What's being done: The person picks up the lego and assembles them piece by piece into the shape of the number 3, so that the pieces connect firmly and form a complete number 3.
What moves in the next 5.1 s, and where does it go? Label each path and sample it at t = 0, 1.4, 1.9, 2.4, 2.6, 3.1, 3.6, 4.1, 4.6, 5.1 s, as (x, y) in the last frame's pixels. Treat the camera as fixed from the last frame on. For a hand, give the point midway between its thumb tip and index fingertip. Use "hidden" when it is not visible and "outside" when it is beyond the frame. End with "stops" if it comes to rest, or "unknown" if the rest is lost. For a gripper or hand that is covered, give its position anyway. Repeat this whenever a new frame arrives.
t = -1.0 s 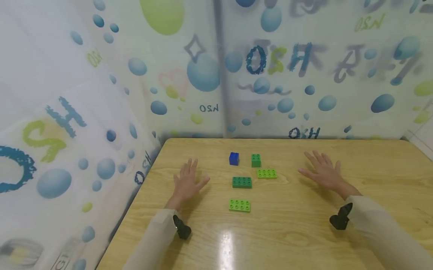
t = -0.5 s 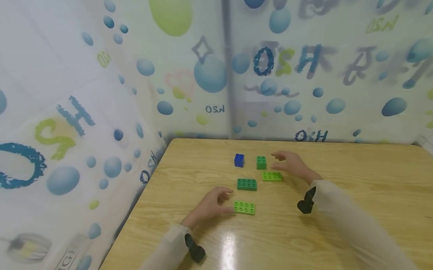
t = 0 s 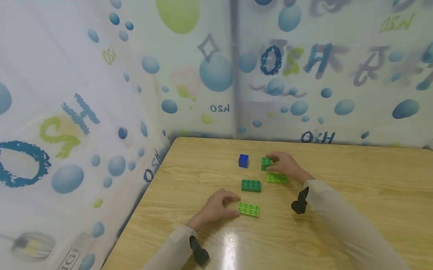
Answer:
green square lego brick: (266, 164) (257, 196) (255, 205) (255, 206) (256, 206) (255, 206) (257, 207) stops
right hand: (264, 162) (253, 193) (251, 203) (252, 206) (251, 206) (250, 207) (253, 198) (252, 182) (250, 185) (250, 185)

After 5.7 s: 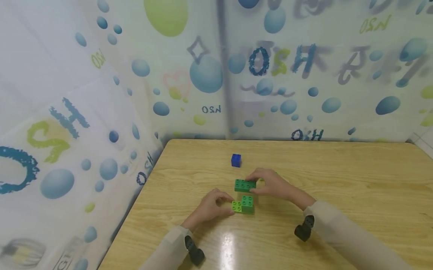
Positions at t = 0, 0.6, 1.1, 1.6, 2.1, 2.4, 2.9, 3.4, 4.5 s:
dark green long lego brick: (246, 185) (242, 196) (242, 197) stops
right hand: (244, 185) (240, 196) (240, 199) (239, 200) (240, 200) (239, 200) (239, 201) (239, 177) (232, 157)

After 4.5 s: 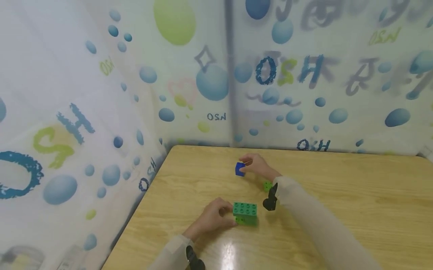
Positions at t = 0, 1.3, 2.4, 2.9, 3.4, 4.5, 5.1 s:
blue square lego brick: (240, 169) (245, 173) (251, 201) (252, 202) stops
right hand: (237, 165) (242, 170) (248, 196) (249, 199) (249, 201) (248, 203) (263, 188)

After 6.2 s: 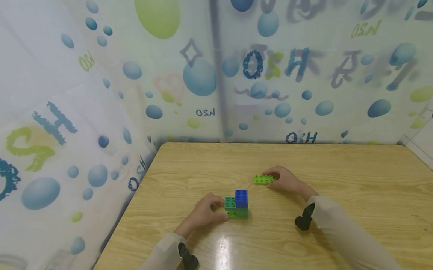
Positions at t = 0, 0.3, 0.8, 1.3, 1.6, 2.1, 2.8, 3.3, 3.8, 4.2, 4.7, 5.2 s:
lime green flat lego plate: (264, 179) (264, 179) (262, 176) (254, 178) (247, 179) (239, 188) (235, 193) stops
left hand: (225, 213) (225, 213) (225, 213) (225, 213) (225, 213) (225, 213) (225, 213) (224, 213) (224, 212) (223, 211) (220, 205) (224, 208)
right hand: (262, 180) (261, 179) (260, 176) (251, 178) (244, 180) (236, 189) (232, 195) (232, 197) (232, 196) (236, 194) (248, 201) (246, 203)

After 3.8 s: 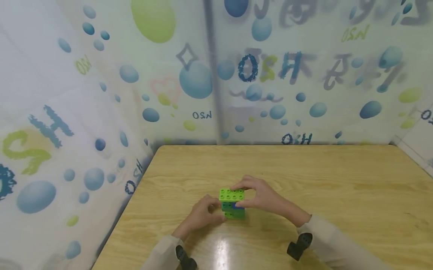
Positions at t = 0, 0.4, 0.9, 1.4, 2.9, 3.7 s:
green square lego brick: (239, 214) (239, 214) (239, 214) (239, 215) (240, 205) (241, 202)
dark green long lego brick: (231, 207) (231, 207) (231, 207) (231, 208) (233, 194) (235, 192)
blue square lego brick: (237, 207) (237, 207) (237, 207) (238, 203) (239, 183) (239, 182)
lime green flat lego plate: (231, 195) (232, 195) (232, 194) (231, 194) (233, 175) (235, 177)
left hand: (221, 213) (220, 212) (217, 207) (220, 209) (222, 193) (223, 191)
right hand: (229, 197) (232, 194) (244, 201) (242, 203) (241, 192) (241, 191)

